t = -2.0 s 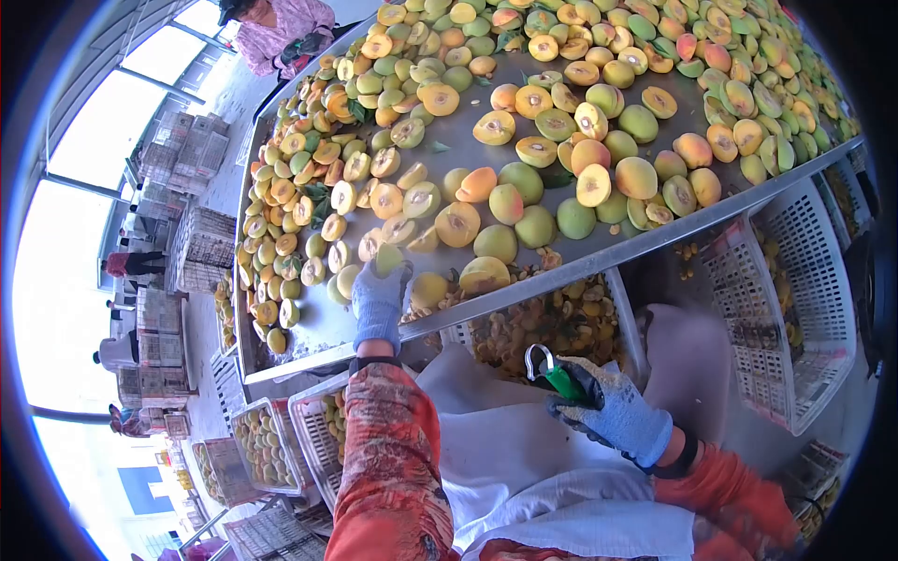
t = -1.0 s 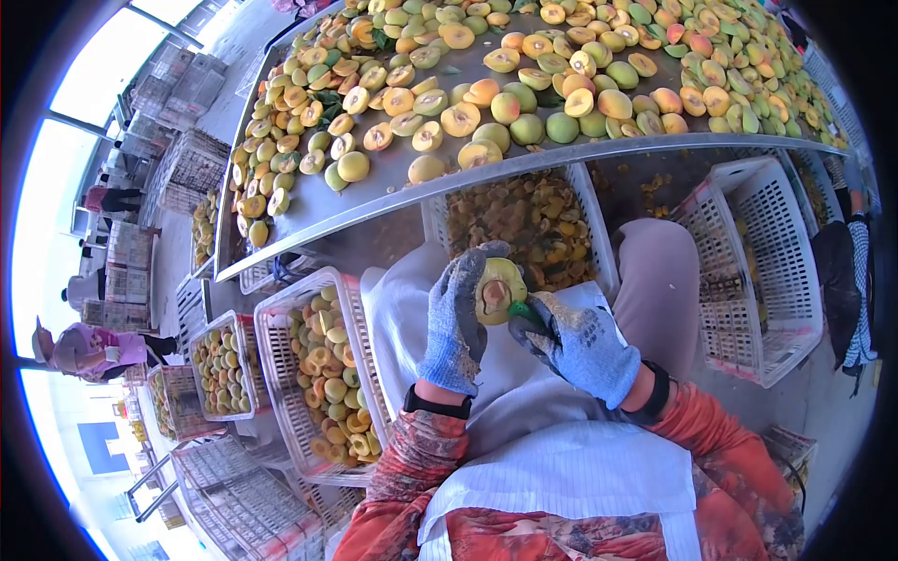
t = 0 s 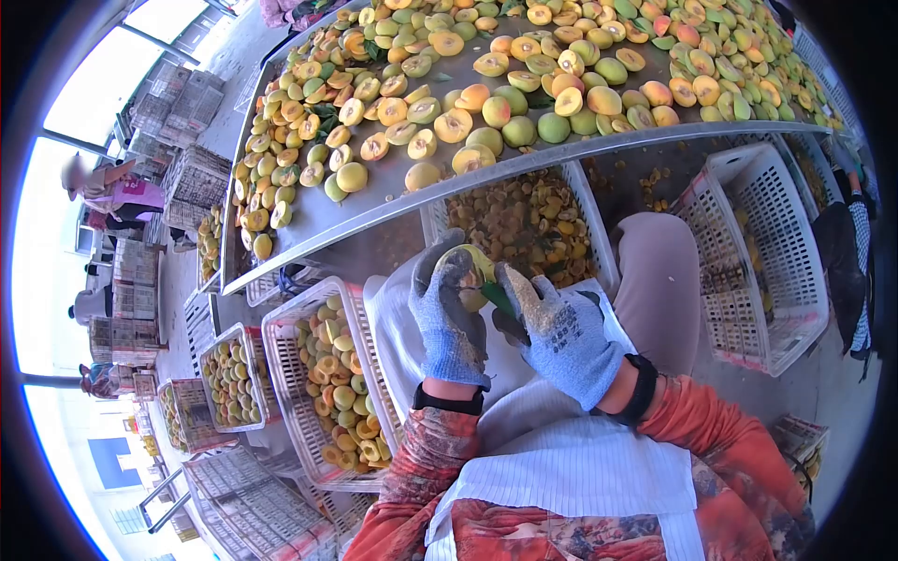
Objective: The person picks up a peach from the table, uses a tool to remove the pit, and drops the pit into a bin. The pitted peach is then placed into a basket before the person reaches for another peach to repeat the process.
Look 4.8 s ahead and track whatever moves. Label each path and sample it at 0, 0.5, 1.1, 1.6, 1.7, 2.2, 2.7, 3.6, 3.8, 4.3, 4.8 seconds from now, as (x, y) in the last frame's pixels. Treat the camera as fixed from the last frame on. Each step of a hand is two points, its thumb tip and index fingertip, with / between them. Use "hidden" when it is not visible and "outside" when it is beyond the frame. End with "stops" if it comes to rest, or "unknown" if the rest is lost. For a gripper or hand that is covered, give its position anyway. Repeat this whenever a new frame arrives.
green-handled pitting tool: (492, 290) (501, 329) (489, 305) (528, 242) (545, 235) (493, 257) (541, 225) (545, 210) (512, 232) (494, 279) (505, 277)
yellow-green peach half: (467, 276) (470, 276) (471, 273) (443, 245) (454, 243) (477, 236) hidden hidden hidden hidden hidden
orange-fleshed peach half: (422, 177) (422, 177) (422, 177) (422, 177) (422, 177) (422, 177) (422, 177) (372, 160) (396, 202) (464, 269) (477, 261)
left hand: (452, 258)/(455, 237) (452, 269)/(446, 239) (453, 233)/(475, 222) (410, 215)/(435, 202) (420, 216)/(443, 201) (446, 205)/(466, 190) (323, 297)/(323, 285) (378, 165)/(380, 152) (379, 189)/(412, 180) (444, 239)/(469, 235) (464, 231)/(470, 224)
right hand: (506, 324)/(512, 277) (502, 364)/(500, 312) (494, 360)/(487, 327) (528, 270)/(535, 241) (543, 257)/(553, 219) (525, 289)/(514, 250) (540, 246)/(545, 214) (546, 229)/(551, 200) (515, 257)/(521, 228) (498, 308)/(511, 277) (510, 295)/(515, 262)

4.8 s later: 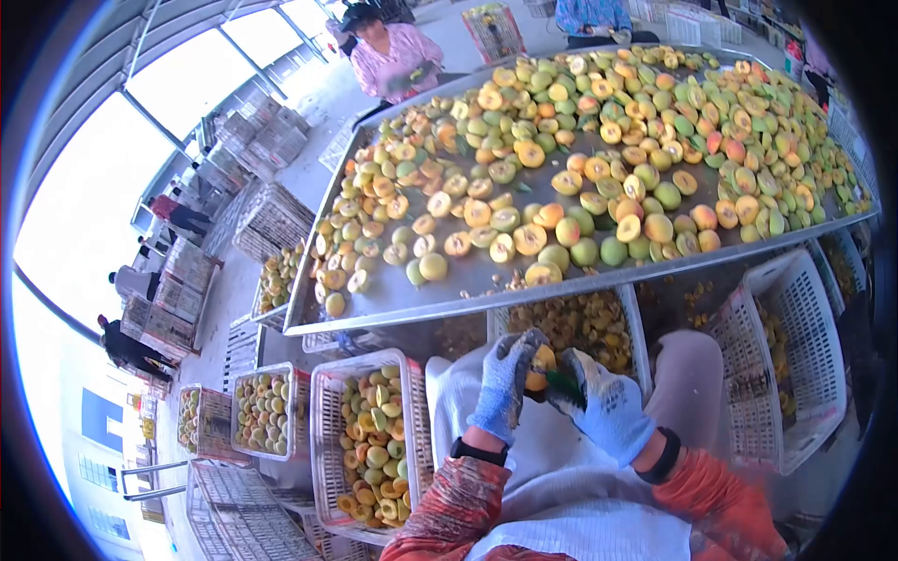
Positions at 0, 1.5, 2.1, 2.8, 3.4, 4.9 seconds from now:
green-handled pitting tool: (558, 381) (561, 383) (566, 403) (592, 351) (615, 344) (562, 406)
orange-fleshed peach half: (539, 366) (557, 361) (557, 382) hidden hidden hidden
large yellow peach half: (543, 275) (543, 275) (543, 275) (543, 275) (535, 263) (547, 390)
left hand: (532, 341)/(537, 334) (538, 338)/(541, 325) (547, 351)/(555, 343) (379, 375)/(372, 360) (532, 261)/(520, 248) (527, 358)/(548, 357)
right hand: (560, 396)/(568, 370) (561, 408)/(564, 385) (569, 434)/(558, 405) (592, 368)/(603, 343) (610, 360)/(617, 334) (563, 431)/(569, 399)

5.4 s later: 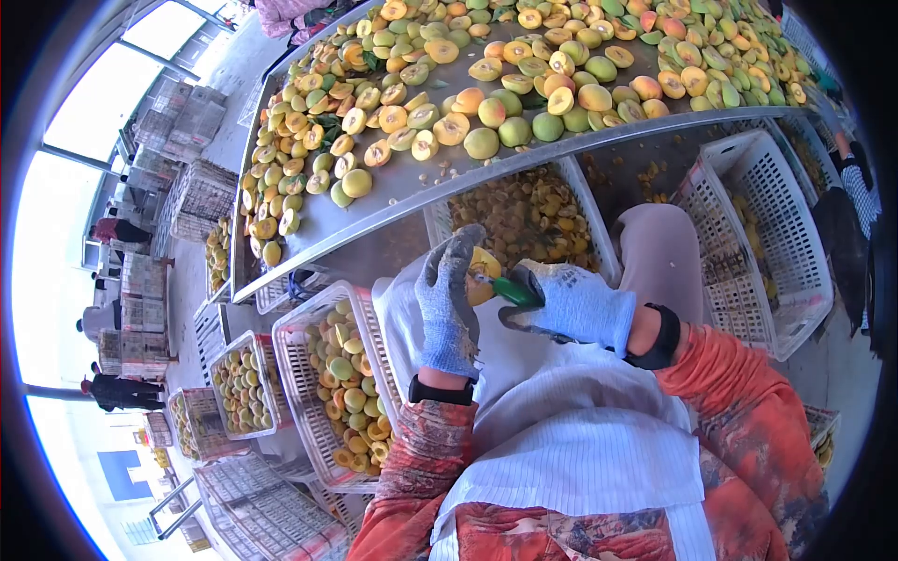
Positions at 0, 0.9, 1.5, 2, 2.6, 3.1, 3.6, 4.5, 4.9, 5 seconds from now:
green-handled pitting tool: (507, 289) (505, 309) (502, 222) (487, 251) (523, 221) (510, 214) (494, 246) (532, 284) (543, 225) (532, 226)
large yellow peach half: (478, 275) (490, 276) (468, 212) (466, 223) hidden hidden hidden hidden hidden hidden
pale yellow peach half: (356, 182) (356, 182) (356, 182) (356, 182) (356, 182) (360, 182) (468, 239) (490, 244) (337, 353) hidden
left hand: (459, 250)/(468, 235) (475, 249)/(481, 238) (435, 188)/(457, 180) (431, 201)/(457, 189) (336, 210)/(324, 200) (351, 175)/(361, 171) (436, 205)/(471, 207) (464, 199)/(475, 198) (337, 339)/(329, 335) (318, 316)/(312, 311)
right hand: (515, 321)/(514, 299) (517, 344)/(513, 326) (524, 239)/(517, 203) (504, 274)/(491, 246) (527, 238)/(526, 206) (517, 233)/(516, 197) (505, 272)/(510, 229) (537, 280)/(524, 304) (550, 243)/(545, 225) (540, 242)/(534, 223)

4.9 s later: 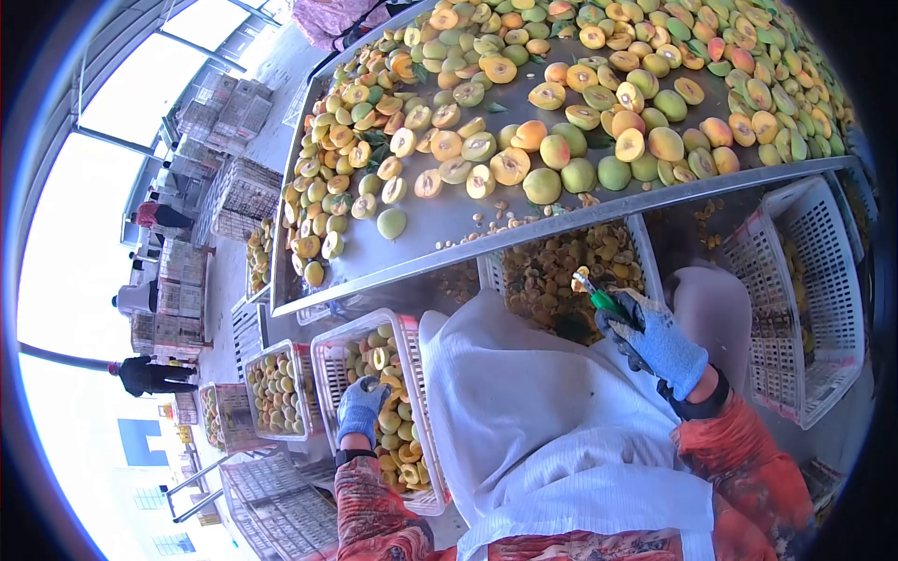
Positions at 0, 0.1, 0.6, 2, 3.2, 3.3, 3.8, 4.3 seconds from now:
green-handled pitting tool: (603, 302) (592, 300) (584, 289) (572, 364) (580, 365) (572, 370) (573, 391) (550, 382)
small green peach half: (391, 223) (391, 223) (392, 221) (549, 354) (562, 353) (559, 343) (563, 356) (545, 374)
left hand: (377, 375)/(369, 368) (359, 351)/(354, 344) (397, 222)/(389, 212) (536, 317)/(546, 318) (532, 317)/(544, 294) (527, 314)/(534, 290) (551, 335)/(557, 313) (533, 333)/(555, 330)
right hand: (608, 322)/(605, 300) (598, 320)/(594, 296) (587, 314)/(587, 289) (576, 393)/(583, 344) (595, 401)/(593, 366) (580, 413)/(581, 376) (578, 429)/(581, 406) (571, 415)/(573, 375)

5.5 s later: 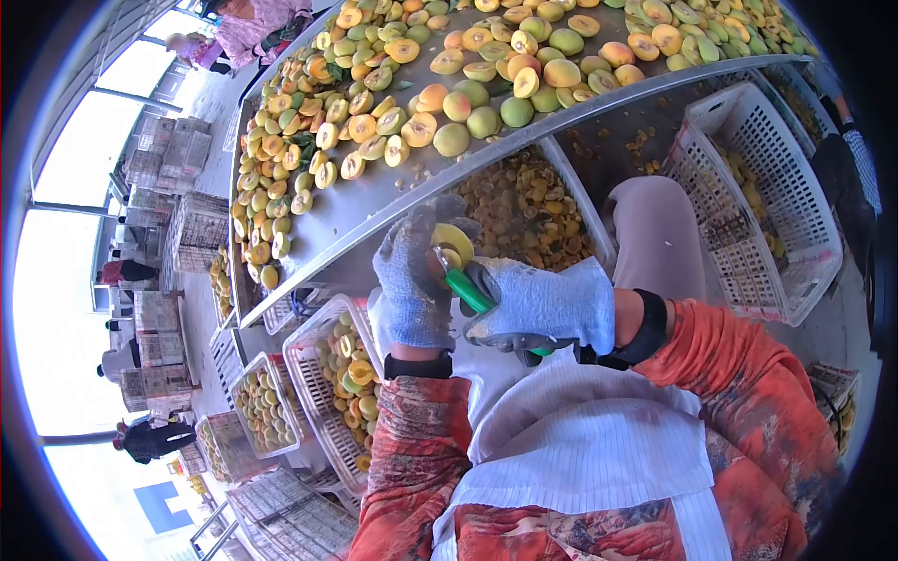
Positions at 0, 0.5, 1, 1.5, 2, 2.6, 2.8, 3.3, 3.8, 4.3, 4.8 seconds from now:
green-handled pitting tool: (467, 290) (514, 229) (521, 230) (497, 247) (504, 258) (525, 207) (518, 206) (481, 217) (464, 284) (461, 284) (476, 284)
small green peach half: (450, 248) (406, 246) (425, 251) hidden hidden hidden hidden hidden hidden hidden hidden
round golden peach half: (420, 129) (420, 129) (420, 129) (420, 129) (420, 129) (396, 138) (414, 123) (410, 194) (409, 267) (421, 273) (435, 255)
left hand: (417, 215)/(433, 208) (368, 230)/(398, 211) (394, 238)/(419, 216) (360, 314)/(347, 287) (480, 239)/(474, 215) (407, 144)/(385, 152) (424, 133)/(407, 122) (384, 185)/(414, 170) (406, 244)/(408, 227) (404, 246)/(412, 231) (414, 208)/(449, 215)
right hand: (468, 329)/(472, 304) (511, 249)/(519, 225) (518, 240)/(526, 209) (505, 262)/(501, 225) (533, 279)/(518, 237) (524, 228)/(521, 196) (524, 224)/(516, 187) (494, 243)/(488, 196) (468, 316)/(470, 272) (478, 312)/(482, 270) (488, 317)/(465, 308)

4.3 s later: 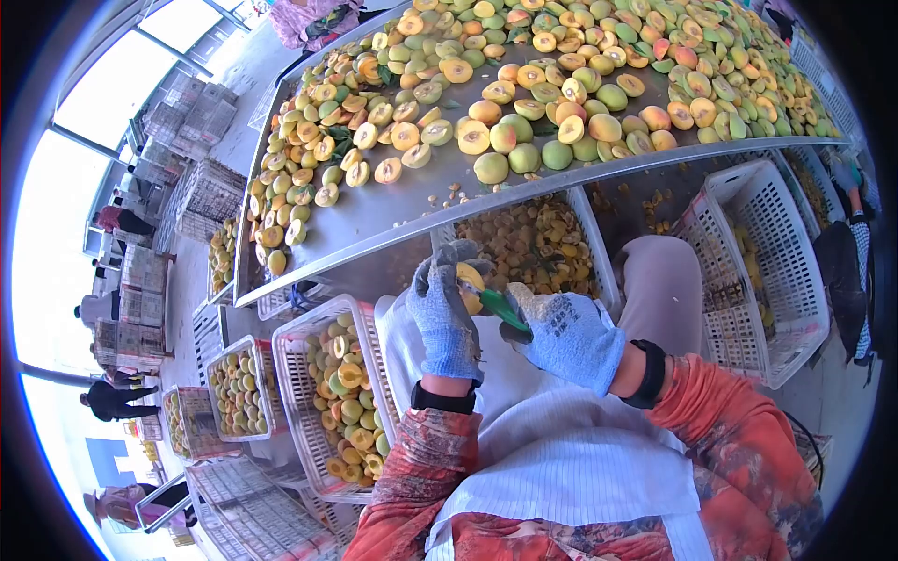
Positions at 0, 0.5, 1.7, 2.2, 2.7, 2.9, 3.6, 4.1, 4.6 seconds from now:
green-handled pitting tool: (497, 306) (520, 307) (606, 267) (539, 227) (529, 258) (532, 259) (529, 282) (517, 280) (517, 272)
round golden peach half: (469, 288) (488, 273) hidden hidden hidden hidden hidden hidden hidden
green-skinned yellow peach half: (490, 168) (490, 168) (495, 161) (496, 221) (494, 258) (496, 260) (508, 268) (487, 241) hidden
left hand: (453, 259)/(460, 247) (471, 226)/(497, 240) (504, 169)/(488, 144) (460, 189)/(499, 196) (466, 220)/(511, 230) (465, 223)/(512, 233) (484, 233)/(501, 236) (488, 231)/(484, 218) (487, 198)/(486, 196)
right hand: (509, 334)/(517, 295) (530, 338)/(502, 328) (595, 287)/(604, 263) (563, 250)/(555, 204) (578, 271)/(541, 226) (581, 274)/(544, 228) (560, 310)/(544, 263) (516, 325)/(514, 292) (511, 318)/(505, 279)

